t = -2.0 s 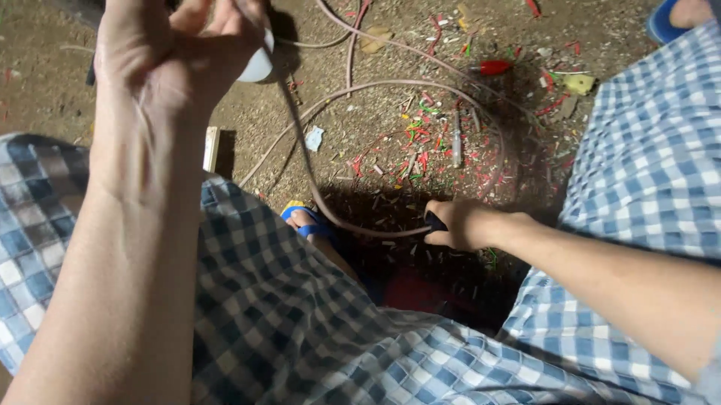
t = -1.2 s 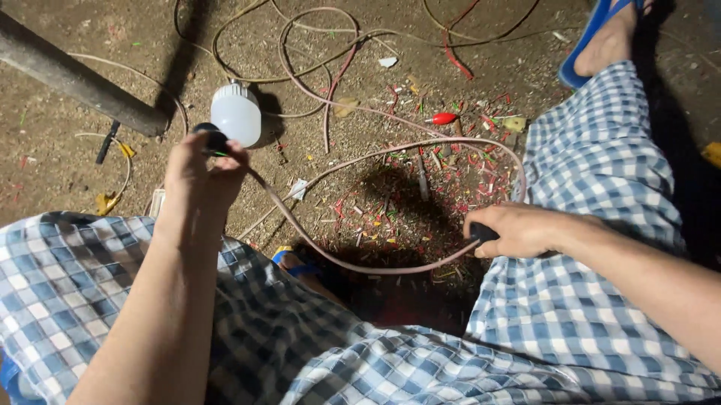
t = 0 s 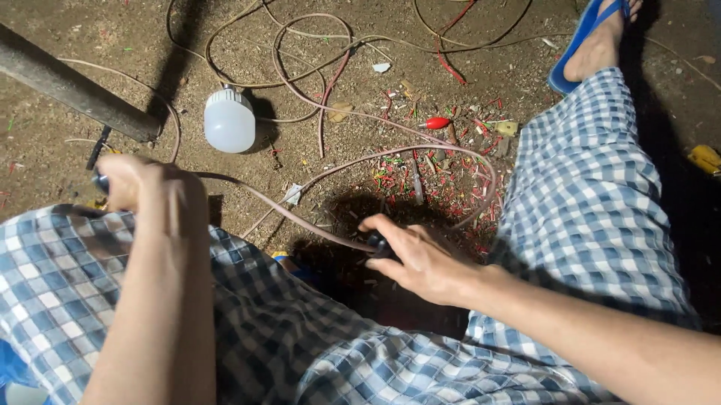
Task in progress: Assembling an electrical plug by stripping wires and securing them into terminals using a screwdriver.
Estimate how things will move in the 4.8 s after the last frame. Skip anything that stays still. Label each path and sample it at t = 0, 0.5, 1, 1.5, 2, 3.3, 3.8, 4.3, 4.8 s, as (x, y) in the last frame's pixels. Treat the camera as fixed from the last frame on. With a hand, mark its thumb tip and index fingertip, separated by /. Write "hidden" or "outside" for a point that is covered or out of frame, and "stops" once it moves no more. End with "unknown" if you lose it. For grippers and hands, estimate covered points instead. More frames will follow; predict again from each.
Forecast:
black lamp holder body: (103, 182) (304, 115) (370, 145) (366, 153) (368, 160) (383, 179) (372, 173) stops
black lamp holder cap: (379, 243) (388, 183) (396, 162) (392, 163) (391, 168) (407, 188) (394, 180) stops
long pink cable: (445, 147) (449, 144) (478, 170) (473, 161) (474, 162) (461, 151) stops
left hand: (111, 168)/(126, 179) (313, 112)/(310, 119) (353, 131)/(359, 144) (363, 141)/(361, 134) (368, 153)/(360, 133) (386, 173)/(387, 156) (376, 172)/(372, 157) (371, 166)/(366, 155) (379, 175)/(372, 153)
right hand: (375, 264)/(364, 229) (381, 196)/(385, 166) (391, 173)/(406, 147) (392, 179)/(397, 155) (390, 184)/(399, 156) (416, 155)/(404, 198) (402, 190)/(404, 181) (399, 197)/(404, 172) (407, 189)/(402, 182)

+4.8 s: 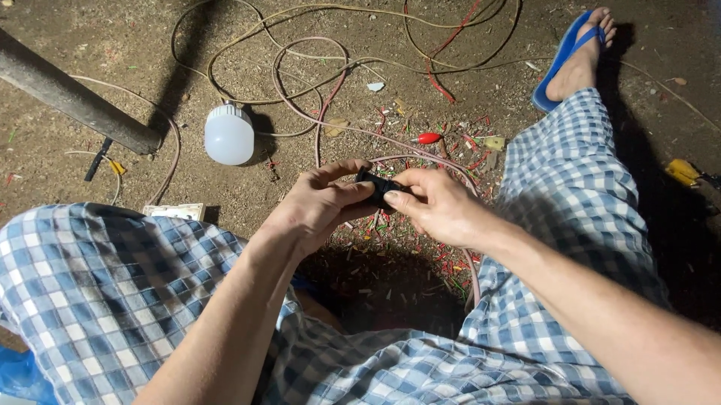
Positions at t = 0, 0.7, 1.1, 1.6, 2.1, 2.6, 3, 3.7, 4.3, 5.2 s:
black lamp holder body: (368, 185) (381, 186) (380, 186) (359, 178) (360, 187) (360, 187) (369, 201) (370, 217) (377, 209) (373, 222)
black lamp holder cap: (389, 192) (403, 195) (403, 195) (379, 185) (380, 193) (380, 199) (382, 206) (378, 224) (384, 215) (380, 230)
left hand: (373, 185)/(367, 166) (382, 184)/(376, 164) (384, 184)/(380, 166) (383, 187)/(366, 165) (367, 163)/(370, 183) (373, 174)/(366, 180) (357, 165)/(356, 182) (376, 177)/(367, 193) (388, 182)/(391, 175) (385, 202)/(388, 204)
right hand: (400, 200)/(396, 193) (414, 170)/(393, 208) (415, 171)/(397, 203) (391, 174)/(393, 187) (401, 208)/(395, 190) (390, 189)/(396, 219) (400, 229)/(387, 201) (386, 247)/(375, 222) (383, 242)/(392, 226) (368, 257)/(367, 237)

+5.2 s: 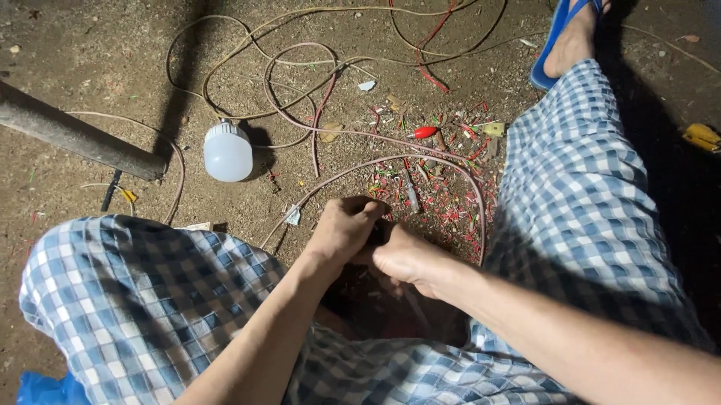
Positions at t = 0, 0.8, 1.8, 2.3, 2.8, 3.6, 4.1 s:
black lamp holder body: (373, 228) (372, 227) (372, 228) (375, 227) (376, 229) (372, 216) (369, 208)
black lamp holder cap: (382, 235) (382, 233) (382, 232) (386, 231) (386, 233) (382, 221) (378, 213)
left hand: (382, 207)/(386, 208) (379, 210)/(400, 197) (381, 212)/(400, 194) (384, 213)/(401, 192) (384, 215)/(405, 196) (385, 188)/(373, 215) (366, 185)/(381, 196)
right hand: (372, 263)/(370, 243) (361, 259)/(355, 253) (360, 260)/(356, 258) (360, 259)/(358, 256) (357, 261)/(367, 258) (366, 242)/(380, 237) (356, 229)/(369, 232)

